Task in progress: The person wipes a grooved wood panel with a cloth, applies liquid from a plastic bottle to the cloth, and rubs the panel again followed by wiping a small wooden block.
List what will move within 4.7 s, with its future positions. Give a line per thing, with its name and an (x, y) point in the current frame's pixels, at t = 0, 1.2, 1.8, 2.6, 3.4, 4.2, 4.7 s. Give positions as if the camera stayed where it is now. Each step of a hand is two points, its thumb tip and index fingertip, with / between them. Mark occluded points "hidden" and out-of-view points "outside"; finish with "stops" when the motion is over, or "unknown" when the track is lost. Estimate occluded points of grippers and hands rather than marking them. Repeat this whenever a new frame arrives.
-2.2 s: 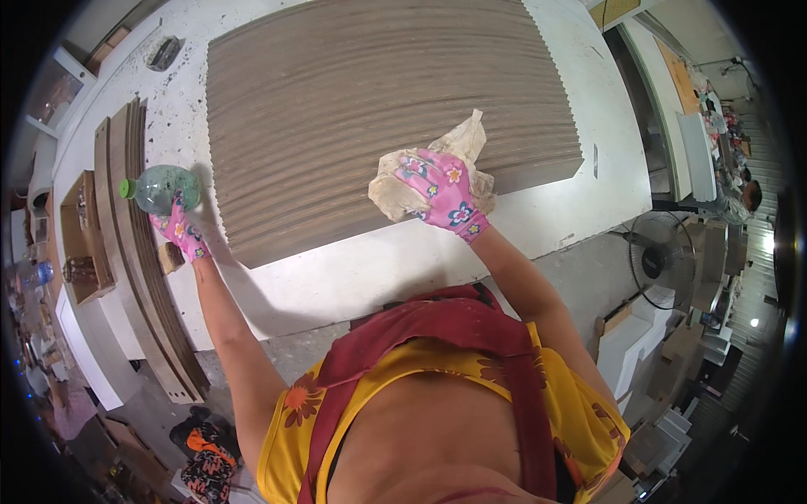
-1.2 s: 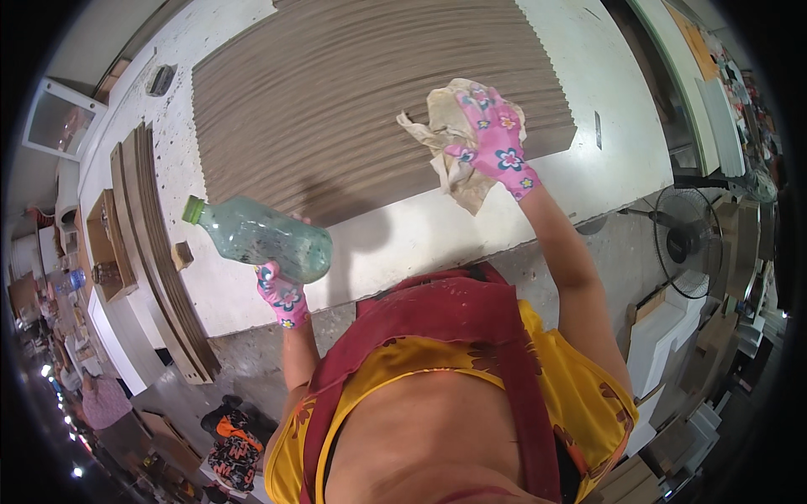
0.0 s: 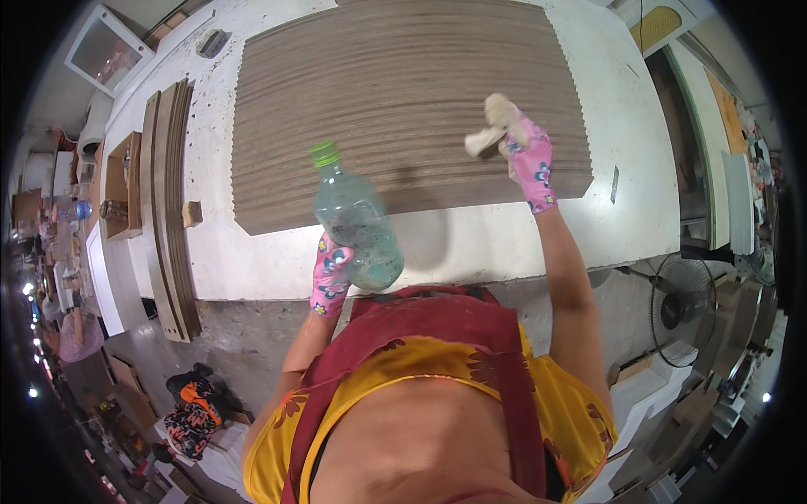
green plastic bottle: (354, 222) (417, 224) (414, 221) (190, 271) (196, 266) stops
beige cloth rag: (498, 129) (440, 135) (434, 132) (538, 129) (329, 193) (437, 181) (326, 195)
left hand: (349, 252)/(351, 214) (400, 228)/(422, 225) (395, 223)/(419, 224) (208, 266)/(188, 272) (277, 219)/(249, 201) (269, 220)/(240, 202) (273, 218)/(238, 197)
right hand: (502, 138)/(513, 117) (428, 162)/(423, 140) (426, 153)/(411, 149) (555, 119)/(524, 119) (348, 209)/(319, 188) (454, 191)/(430, 176) (341, 205)/(313, 199)

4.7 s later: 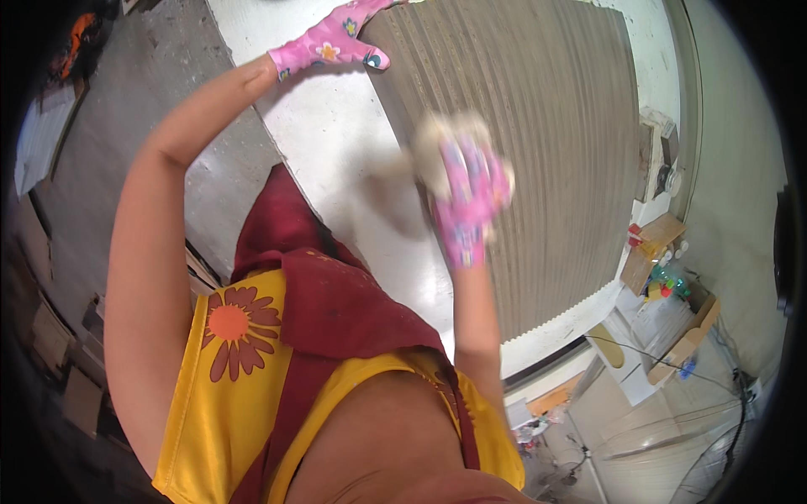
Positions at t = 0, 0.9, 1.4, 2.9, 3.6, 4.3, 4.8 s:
beige cloth rag: (448, 154) (471, 119) (518, 187) (553, 264) (572, 108) (560, 53) (589, 185)
right hand: (435, 171)/(441, 141) (464, 151)/(484, 109) (512, 182)/(535, 176) (573, 268)/(567, 258) (583, 104)/(582, 101) (565, 32)/(574, 31) (606, 193)/(609, 183)

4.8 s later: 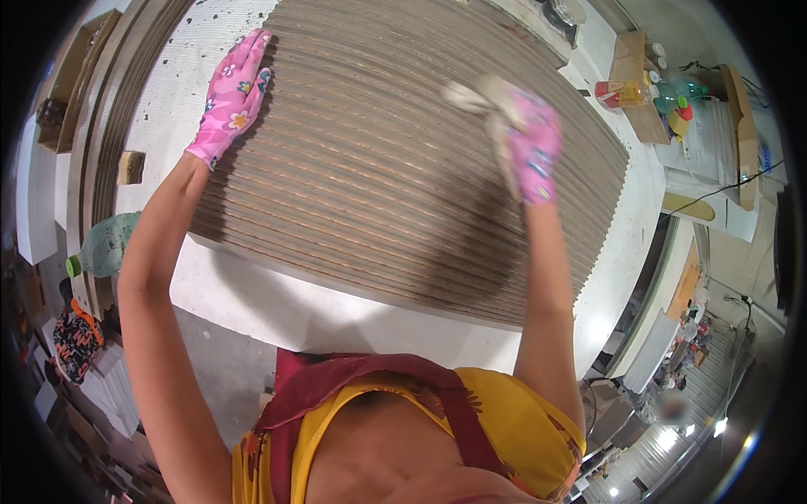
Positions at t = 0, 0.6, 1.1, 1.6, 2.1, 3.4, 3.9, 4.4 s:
beige cloth rag: (501, 116) (391, 36) (602, 178) (539, 100) outside (308, 29) (614, 208) (451, 183)
left hand: (270, 68)/(270, 33) (283, 70)/(284, 33) (277, 69)/(281, 34) (282, 77)/(276, 37) (280, 75)/(279, 36) (276, 73)/(267, 38) (267, 65)/(270, 32) (281, 151)/(294, 92)
right hand: (518, 107)/(519, 91) (374, 28)/(383, 20) (606, 168)/(612, 169) (534, 101)/(550, 85) outside (303, 25)/(307, 16) (613, 196)/(618, 198) (448, 190)/(452, 181)

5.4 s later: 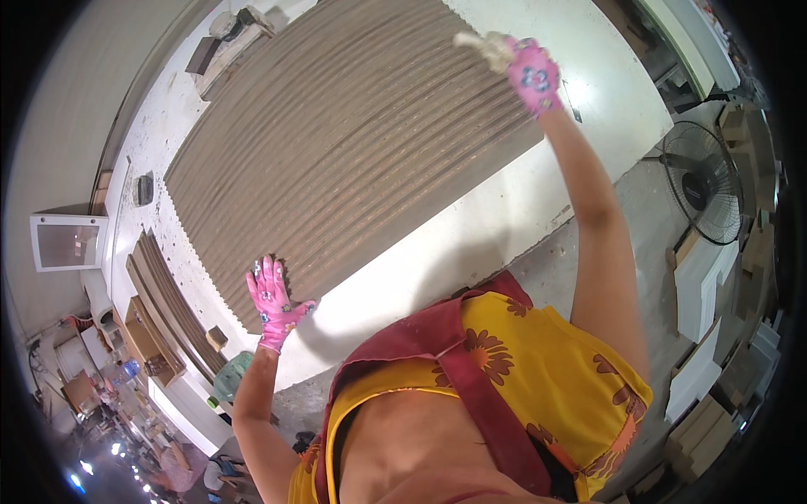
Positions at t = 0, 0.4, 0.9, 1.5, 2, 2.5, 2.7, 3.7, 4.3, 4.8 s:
beige cloth rag: (498, 53) (433, 136) (506, 129) (292, 300) (286, 299) (514, 114) (402, 179) (569, 81) (538, 63) (538, 63)
left hand: (313, 299)/(276, 262) (314, 302)/(274, 263) (282, 312)/(239, 332) (285, 309)/(248, 329) (284, 312)/(250, 333) (284, 314)/(251, 328) (285, 314)/(251, 329) (281, 312)/(249, 328) (368, 285)/(364, 273) (359, 280)/(361, 273)
right hand: (496, 59)/(509, 47) (422, 145)/(419, 124) (520, 140)/(512, 111) (315, 300)/(286, 307) (306, 298)/(277, 296) (512, 105)/(511, 98) (410, 183)/(406, 160) (568, 52)/(573, 34) (330, 51)/(325, 29) (274, 42)/(288, 26)

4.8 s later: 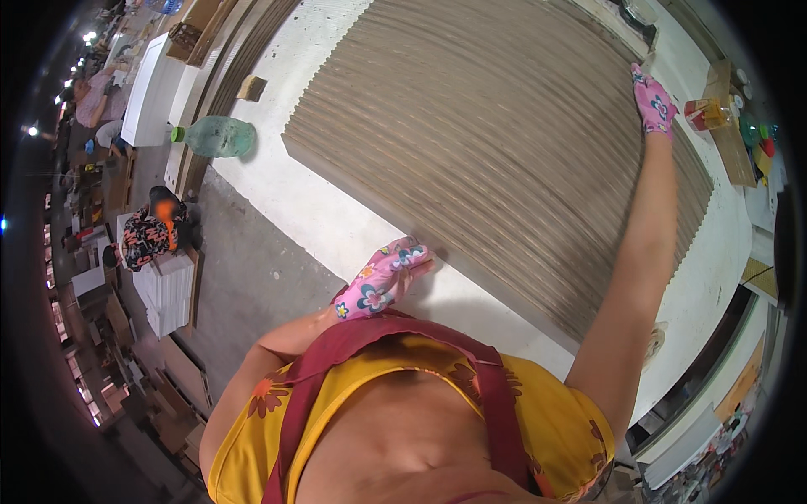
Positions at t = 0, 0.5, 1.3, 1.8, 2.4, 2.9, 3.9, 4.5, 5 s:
grooved panel of stacked wood slats: (511, 145) (491, 170) (520, 193) (511, 190) (499, 177) (510, 160) (507, 175) (466, 230) (508, 271)
left hand: (416, 251)/(420, 244) (421, 242)/(429, 249) (415, 260)/(403, 273) (418, 259)/(402, 278) (416, 251)/(413, 257) (400, 229)/(406, 231) (377, 218)/(379, 221) (331, 218)/(333, 220) (452, 176)/(448, 180)
right hand: (632, 66)/(646, 75) (627, 105)/(643, 113) (633, 102)/(645, 110) (635, 102)/(646, 108) (628, 103)/(641, 109) (609, 93)/(620, 103) (619, 120)/(620, 134) (579, 298)/(577, 305) (588, 354)/(586, 363)

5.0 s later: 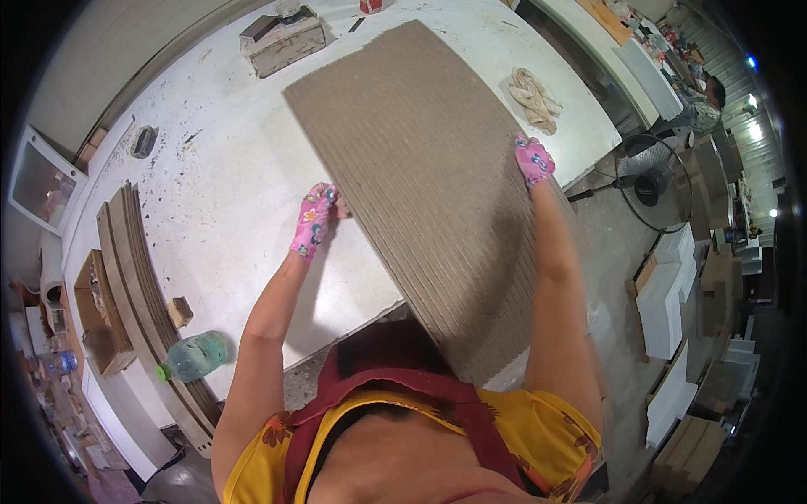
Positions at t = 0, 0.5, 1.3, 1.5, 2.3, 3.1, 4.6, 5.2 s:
beige cloth rag: (535, 100) (535, 100) (535, 100) (535, 100) (535, 100) (526, 87) (539, 88) (519, 63)
grooved panel of stacked wood slats: (435, 195) (452, 204) (422, 189) (396, 180) (362, 169) (386, 126) (367, 135) (338, 149)
left hand: (333, 188)/(336, 194) (399, 264)/(365, 230) (333, 155)/(322, 130) (306, 148)/(297, 129) (208, 242)/(218, 226) (363, 258)/(320, 200) (371, 285)/(343, 227) (378, 273)/(328, 246)
right hand: (518, 135)/(531, 143) (566, 228)/(565, 221) (516, 244)/(528, 240) (482, 277)/(497, 265) (410, 301)/(414, 313) (522, 101)/(531, 84) (543, 70)/(539, 59) (315, 53)/(324, 50)

